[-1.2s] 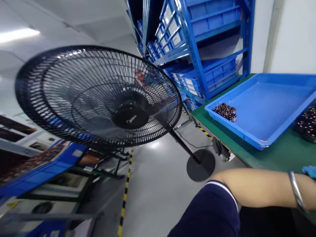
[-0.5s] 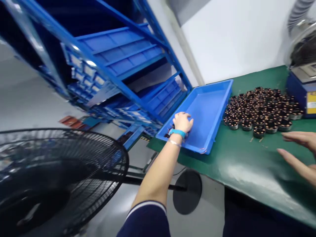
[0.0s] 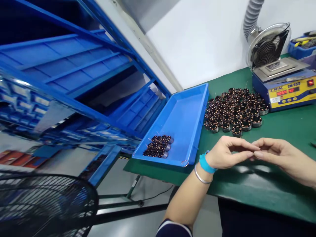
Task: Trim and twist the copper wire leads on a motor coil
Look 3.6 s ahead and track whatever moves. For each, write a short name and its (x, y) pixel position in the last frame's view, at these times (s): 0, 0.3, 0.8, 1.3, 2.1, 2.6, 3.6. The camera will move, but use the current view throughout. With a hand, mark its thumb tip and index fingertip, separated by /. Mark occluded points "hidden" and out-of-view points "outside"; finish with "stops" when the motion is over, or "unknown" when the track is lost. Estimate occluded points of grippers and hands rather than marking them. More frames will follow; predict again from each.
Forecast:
copper-wound motor coil: (237, 131) (237, 131) (237, 131) (243, 139) (240, 149) (239, 151) (241, 155)
left hand: (264, 161)/(259, 157) (246, 138)/(239, 142) (248, 157)/(237, 134) (259, 150)/(248, 137) (270, 158)/(252, 155) (270, 156)/(255, 156) (277, 169)/(263, 167)
right hand: (253, 154)/(249, 155) (252, 154)/(244, 150) (250, 147)/(250, 141) (253, 152)/(245, 138) (261, 140)/(275, 152) (255, 168)/(265, 177) unknown

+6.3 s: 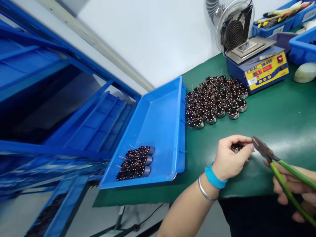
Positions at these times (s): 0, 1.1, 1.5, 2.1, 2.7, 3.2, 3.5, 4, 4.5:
copper-wound motor coil: (238, 148) (237, 148) (238, 150) (239, 153) (240, 153) (243, 158) (243, 159) (244, 162) (245, 162)
left hand: (274, 150)/(256, 148) (272, 148)/(253, 149) (273, 150)/(251, 152) (278, 157)/(253, 156) (279, 157)/(253, 158) (288, 169)/(259, 166) (289, 167)/(258, 165) (289, 172)/(260, 169) (293, 176)/(262, 170)

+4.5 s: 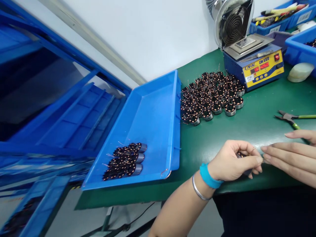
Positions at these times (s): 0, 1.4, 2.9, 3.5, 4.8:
copper-wound motor coil: (242, 159) (242, 159) (240, 155) (244, 156) (246, 167)
left hand: (289, 171)/(258, 166) (279, 171)/(256, 165) (280, 161)/(253, 161) (288, 174)/(255, 161) (286, 167)/(257, 168)
right hand: (285, 161)/(262, 164) (279, 157)/(260, 158) (277, 148)/(269, 149) (252, 150)/(260, 161) (283, 163)/(258, 164)

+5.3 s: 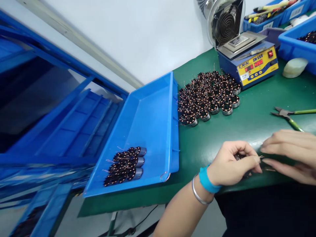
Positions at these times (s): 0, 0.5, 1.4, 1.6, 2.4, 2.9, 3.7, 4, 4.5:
copper-wound motor coil: (241, 159) (242, 162) (243, 168) (244, 167) (243, 163) (242, 162) (244, 163) (243, 165) (242, 163)
left hand: (286, 167)/(255, 168) (289, 175)/(259, 171) (289, 170)/(257, 169) (289, 171)/(257, 169) (290, 178)/(258, 172) (289, 178)/(258, 172) (289, 177)/(258, 171) stops
right hand: (268, 161)/(259, 163) (260, 157)/(270, 172) (282, 165)/(260, 164) (285, 164)/(260, 164) (261, 160)/(270, 176) (267, 165)/(264, 172) (261, 158)/(270, 175) (282, 161)/(262, 165) (270, 166)/(263, 171)

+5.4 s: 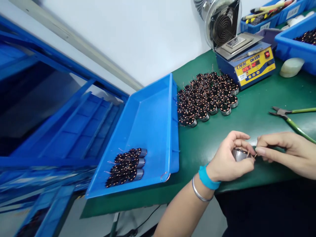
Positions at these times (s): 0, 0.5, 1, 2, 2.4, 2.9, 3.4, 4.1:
copper-wound motor coil: (240, 154) (248, 164) (245, 162) (238, 155) (239, 157) (241, 161) stops
left hand: (259, 170)/(247, 141) (263, 178)/(250, 136) (262, 141)/(248, 151) (271, 153)/(248, 158) (270, 152)/(249, 159) (273, 151)/(249, 159) (271, 158)/(251, 163) (267, 159)/(251, 165)
right hand: (258, 152)/(270, 163) (241, 152)/(247, 160) (248, 145)/(255, 154) (252, 145)/(258, 156) (266, 150)/(253, 154) (270, 153)/(255, 152) (257, 152)/(261, 160) (260, 153)/(259, 161)

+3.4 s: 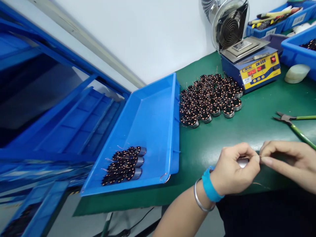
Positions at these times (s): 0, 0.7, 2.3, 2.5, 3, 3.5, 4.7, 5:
copper-wound motor coil: (243, 163) (244, 163) (238, 153) (238, 147) (236, 145) (234, 143) (232, 140) (241, 143)
left hand: (275, 164)/(254, 168) (271, 165)/(254, 170) (248, 133)/(239, 137) (270, 158)/(245, 137) (267, 150)/(245, 135) (255, 141)/(234, 128) (244, 135)/(222, 123) (259, 155)/(224, 120)
right hand: (261, 157)/(264, 165) (263, 158)/(262, 166) (252, 168)/(251, 161) (253, 155)/(256, 162) unknown

